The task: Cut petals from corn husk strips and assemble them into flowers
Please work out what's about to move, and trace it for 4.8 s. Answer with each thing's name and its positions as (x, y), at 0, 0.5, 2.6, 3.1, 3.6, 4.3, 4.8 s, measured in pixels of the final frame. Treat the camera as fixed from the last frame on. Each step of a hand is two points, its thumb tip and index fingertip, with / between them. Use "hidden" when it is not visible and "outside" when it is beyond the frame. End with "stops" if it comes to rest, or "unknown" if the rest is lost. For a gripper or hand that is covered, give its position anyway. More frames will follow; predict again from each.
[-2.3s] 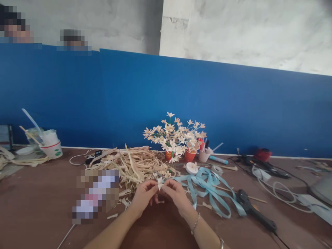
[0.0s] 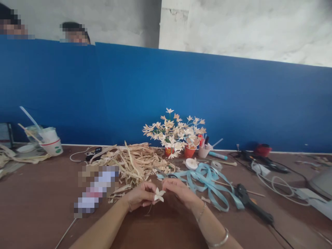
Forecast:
small corn husk flower: (159, 195) (159, 187) (149, 167) (150, 168) (154, 170) (155, 172) (155, 173)
black hot glue gun: (251, 203) (251, 203) hidden hidden (219, 181) (166, 185) (166, 186)
left hand: (158, 198)/(158, 197) (159, 189)/(156, 189) (150, 171)/(149, 175) (151, 171)/(150, 176) (155, 174)/(152, 179) (155, 175)/(152, 180) (155, 174)/(153, 182)

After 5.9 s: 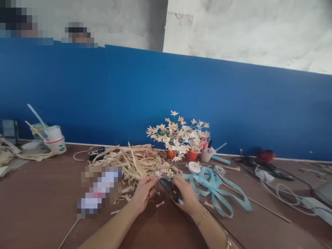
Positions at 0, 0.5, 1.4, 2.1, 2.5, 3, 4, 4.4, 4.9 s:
black hot glue gun: (171, 190) (171, 189) (172, 189) (175, 187) (241, 187) (267, 217) stops
right hand: (174, 194)/(174, 191) (175, 194)/(175, 191) (175, 194)/(175, 191) (178, 190)/(176, 187) (241, 196)/(239, 188) unknown

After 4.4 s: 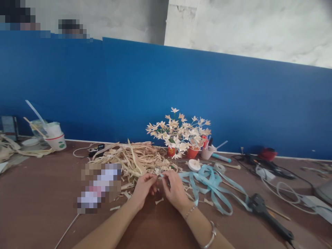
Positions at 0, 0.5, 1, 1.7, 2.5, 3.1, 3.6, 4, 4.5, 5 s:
left hand: (158, 177)/(157, 180) (160, 178)/(158, 182) (161, 179)/(159, 183) (160, 178)/(159, 182) (161, 181)/(160, 183) (159, 182)/(161, 184) (155, 180)/(158, 183) (155, 181)/(156, 187) (158, 183)/(160, 186) (160, 185)/(160, 186)
right hand: (165, 179)/(161, 176) (165, 178)/(162, 177) (165, 179)/(162, 178) (164, 180)/(162, 179) (165, 178)/(166, 184) (166, 180)/(166, 181) (161, 183)/(160, 184) (158, 185)/(158, 187) (164, 177)/(163, 180) (162, 179)/(164, 181)

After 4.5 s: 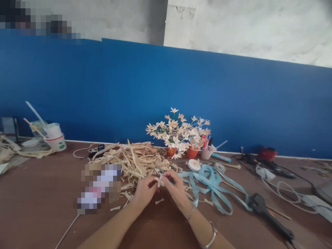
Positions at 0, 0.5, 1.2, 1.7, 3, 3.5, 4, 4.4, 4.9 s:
left hand: (158, 183)/(160, 186) (160, 185)/(160, 186) (159, 182)/(158, 185) (164, 185)/(162, 184) (160, 183)/(158, 183) (164, 184)/(162, 183) (165, 185)/(159, 186) (161, 184)/(158, 184) (162, 184)/(159, 184)

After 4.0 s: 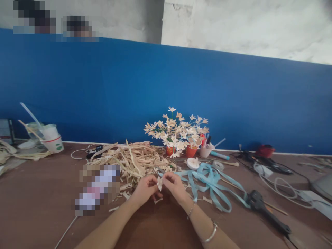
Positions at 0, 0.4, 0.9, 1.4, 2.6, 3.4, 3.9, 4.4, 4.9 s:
small corn husk flower: (160, 183) (159, 181) (158, 181) (159, 181) (161, 194) (158, 176) (157, 177) (158, 178) (158, 180)
left hand: (163, 185)/(158, 185) (160, 183)/(157, 183) (161, 183)/(158, 184) (162, 184)/(160, 184) (162, 198)/(161, 197) (159, 181)/(156, 184) (158, 180)/(157, 183) stops
right hand: (161, 180)/(163, 182) (161, 179)/(164, 184) (160, 180)/(162, 182) (160, 181)/(163, 183) (160, 191)/(159, 192) (162, 183)/(158, 181) (162, 182)/(159, 177) unknown

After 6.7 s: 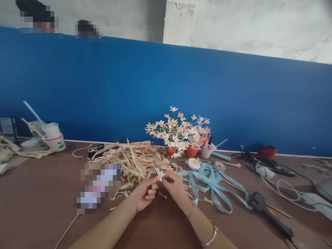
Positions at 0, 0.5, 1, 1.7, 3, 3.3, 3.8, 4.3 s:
small corn husk flower: (160, 176) (161, 175) (159, 176) (158, 178) (151, 168) (154, 171) (153, 171) (161, 181)
black-handled scissors: hidden hidden hidden hidden (171, 182) (170, 183) (171, 187) (172, 196)
left hand: (158, 178)/(157, 181) (157, 174)/(157, 181) (159, 179)/(157, 182) (161, 182)/(159, 179) (152, 172)/(150, 174) (154, 176)/(153, 177) (153, 175)/(152, 175) (155, 182)/(157, 184)
right hand: (163, 179)/(162, 183) (165, 179)/(162, 181) (163, 180)/(160, 182) (159, 181)/(159, 183) (178, 190)/(168, 183) (175, 190)/(165, 185) (179, 193)/(171, 185) (166, 185)/(164, 185)

